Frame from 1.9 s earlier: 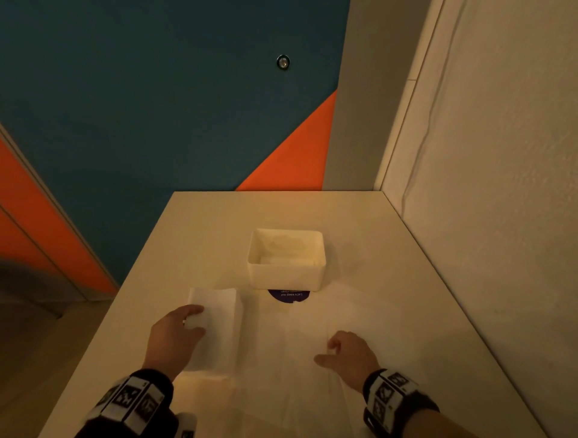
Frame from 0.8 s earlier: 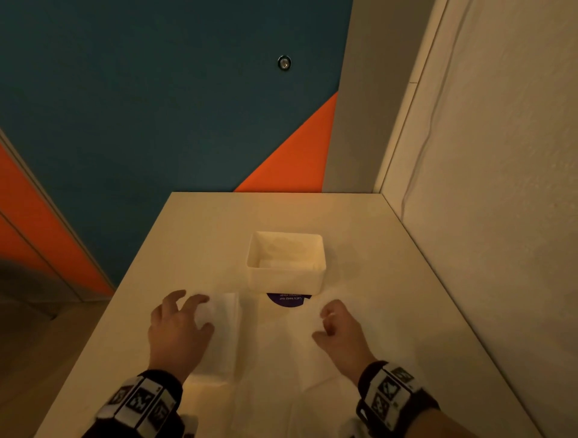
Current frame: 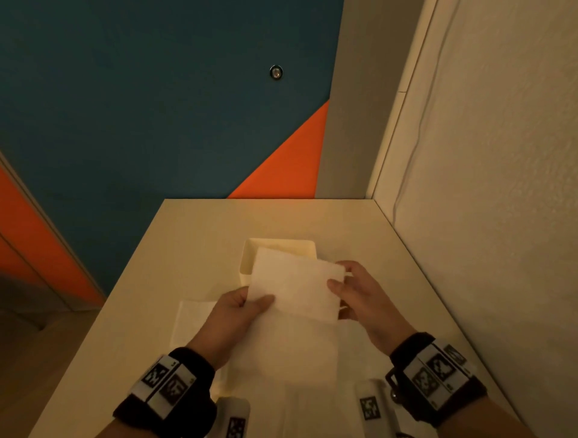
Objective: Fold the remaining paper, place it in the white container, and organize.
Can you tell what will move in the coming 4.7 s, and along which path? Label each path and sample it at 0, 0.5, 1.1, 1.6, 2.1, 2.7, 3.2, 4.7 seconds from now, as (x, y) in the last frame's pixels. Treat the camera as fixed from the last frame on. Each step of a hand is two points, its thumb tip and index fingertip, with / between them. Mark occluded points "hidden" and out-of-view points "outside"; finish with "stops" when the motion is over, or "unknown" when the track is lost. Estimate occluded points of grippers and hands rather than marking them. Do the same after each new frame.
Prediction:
white paper sheet: (294, 314) (305, 313) (309, 324) (275, 323) (204, 342) (200, 336) stops
white paper sheet: hidden hidden hidden hidden hidden (327, 368) (317, 345) (303, 320)
left hand: (276, 296)/(279, 299) (279, 291)/(287, 286) (286, 313)/(297, 304) (265, 325)/(274, 307) (199, 345)/(202, 322) (192, 343)/(193, 320) (220, 326)/(220, 309) (278, 314)/(282, 300)
right hand: (326, 283)/(327, 270) (338, 297)/(329, 291) (324, 307)/(324, 275) (328, 304)/(325, 294) (331, 399)/(323, 337) (328, 402)/(321, 358) (323, 342)/(321, 342) (339, 293)/(329, 295)

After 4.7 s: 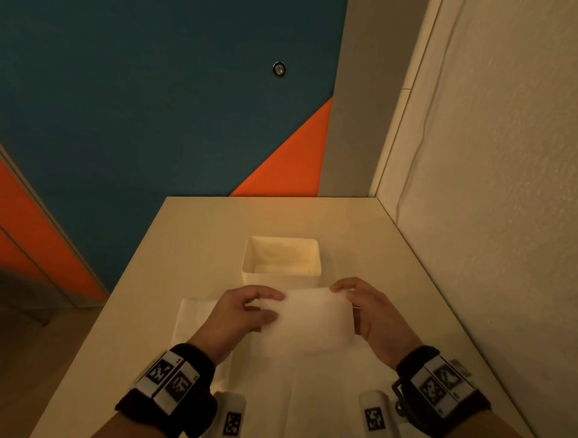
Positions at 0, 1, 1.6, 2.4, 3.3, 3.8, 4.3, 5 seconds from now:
white paper sheet: (307, 321) (244, 317) (205, 341) (194, 332) (194, 332) (194, 332) (194, 332) hidden
white paper sheet: hidden hidden hidden (308, 321) (308, 308) (315, 330) (267, 320) (202, 340)
left hand: (281, 313)/(285, 299) (237, 318)/(242, 294) (196, 341)/(199, 318) (296, 299)/(303, 285) (287, 297)/(293, 286) (284, 314)/(293, 305) (263, 316)/(270, 293) (188, 346)/(196, 317)
right hand: (342, 293)/(332, 294) (319, 371)/(319, 325) (327, 366)/(323, 332) (313, 285)/(318, 307) (341, 299)/(330, 284) (345, 291)/(338, 298) (308, 304)/(313, 296) (311, 389)/(319, 360)

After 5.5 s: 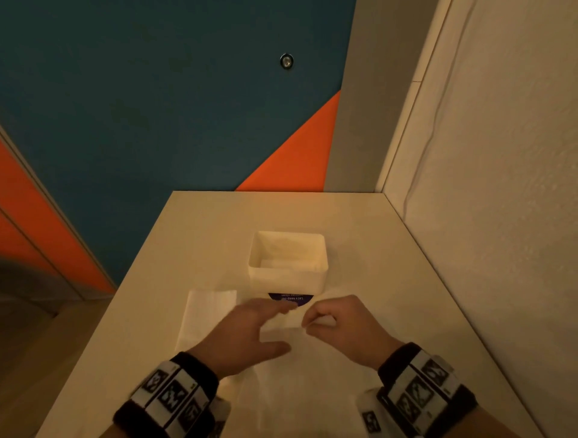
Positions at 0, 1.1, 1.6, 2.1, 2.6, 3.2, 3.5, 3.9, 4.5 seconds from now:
white paper sheet: (303, 361) (338, 329) (323, 348) (220, 335) (208, 317) stops
white paper sheet: hidden hidden hidden (351, 379) (348, 373) (322, 290) (317, 300) (318, 300) (322, 306)
left hand: (293, 348)/(302, 307) (278, 306)/(299, 303) (306, 332)/(329, 318) (207, 328)/(213, 302) (203, 333)/(204, 303) (265, 291)/(258, 272) (293, 291)/(297, 292) (282, 283)/(298, 280) (291, 287)/(301, 274)
right hand: (305, 328)/(299, 327) (367, 293)/(351, 305) (314, 302)/(311, 295) (350, 362)/(339, 328) (347, 366)/(336, 333) (342, 264)/(334, 257) (340, 278)/(332, 267) (348, 293)/(339, 281) (348, 288)/(351, 256)

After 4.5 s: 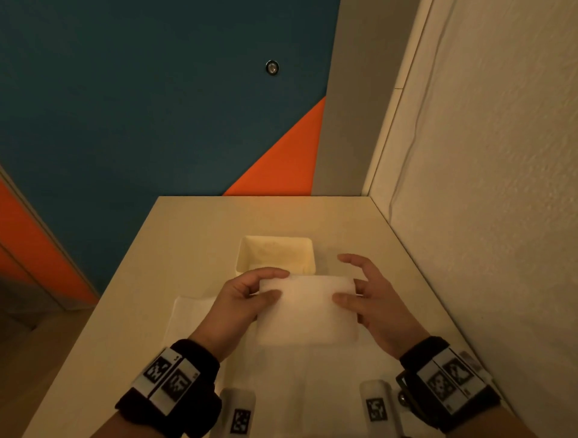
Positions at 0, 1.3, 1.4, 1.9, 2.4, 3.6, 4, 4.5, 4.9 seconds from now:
white paper sheet: (307, 310) (195, 348) (194, 342) (194, 342) (194, 342) (194, 342) (194, 342) hidden hidden
white paper sheet: hidden (325, 383) (325, 383) (309, 321) (302, 293) (310, 321) (288, 331) (198, 343) (182, 320)
left hand: (279, 292)/(288, 278) (184, 350)/(189, 317) (183, 349)/(188, 315) (236, 325)/(243, 308) (283, 283)/(304, 290) (277, 304)/(288, 299) (278, 317)/(291, 304) (198, 335)/(197, 319) (186, 346)/(190, 324)
right hand: (335, 291)/(337, 259) (300, 400)/(301, 355) (305, 393)/(301, 360) (329, 315)/(331, 328) (283, 311)/(267, 302) (332, 300)/(336, 300) (301, 294)/(301, 280) (314, 382)/(333, 328) (322, 370)/(332, 347)

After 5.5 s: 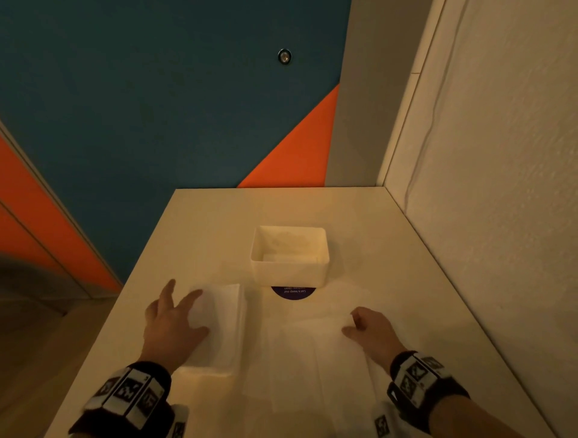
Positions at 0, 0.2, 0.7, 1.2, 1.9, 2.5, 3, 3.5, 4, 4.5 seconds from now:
white paper sheet: (318, 361) (306, 346) (305, 300) (311, 288) (324, 305) (276, 315) (210, 326) (209, 314) stops
white paper sheet: hidden hidden hidden hidden hidden hidden (341, 355) (326, 346) (315, 276) (297, 285)
left hand: (208, 327)/(200, 290) (255, 313)/(248, 271) (286, 272)/(294, 287) (297, 279)/(298, 269) (271, 302)/(293, 290) (274, 308)/(285, 291) (198, 332)/(206, 305) (203, 329)/(202, 301) (296, 279)/(301, 269) (280, 266)/(299, 270)
right hand: (343, 327)/(353, 329) (329, 311)/(336, 311) (326, 258)/(330, 245) (341, 290)/(330, 274) (361, 269)/(345, 265) (322, 284)/(321, 262) (336, 390)/(330, 330) (336, 345)/(332, 343) (324, 277)/(327, 291) (321, 273)/(319, 259)

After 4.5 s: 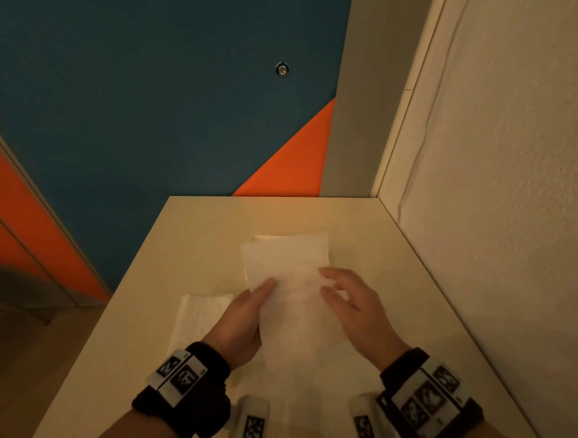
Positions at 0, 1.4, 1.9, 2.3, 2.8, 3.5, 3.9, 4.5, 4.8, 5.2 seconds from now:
white paper sheet: (294, 298) (304, 322) (224, 330) (202, 344) (204, 333) stops
white paper sheet: hidden hidden hidden (346, 368) (352, 368) (314, 303) (312, 302) (313, 301) (314, 289) (302, 308)
left hand: (276, 278)/(294, 282) (306, 315)/(325, 298) (223, 326)/(229, 300) (201, 344)/(207, 319) (213, 339)/(211, 315) (288, 291)/(299, 295) (283, 279)/(294, 282) (285, 290)/(290, 278) (293, 294)/(302, 279) (288, 311)/(301, 292)
right hand: (317, 285)/(315, 271) (316, 287)/(319, 282) (347, 373)/(333, 331) (345, 385)/(336, 339) (343, 360)/(341, 343) (341, 271)/(331, 261) (341, 300)/(331, 280) (366, 280)/(345, 268) (339, 288)/(340, 243) (322, 297)/(301, 260)

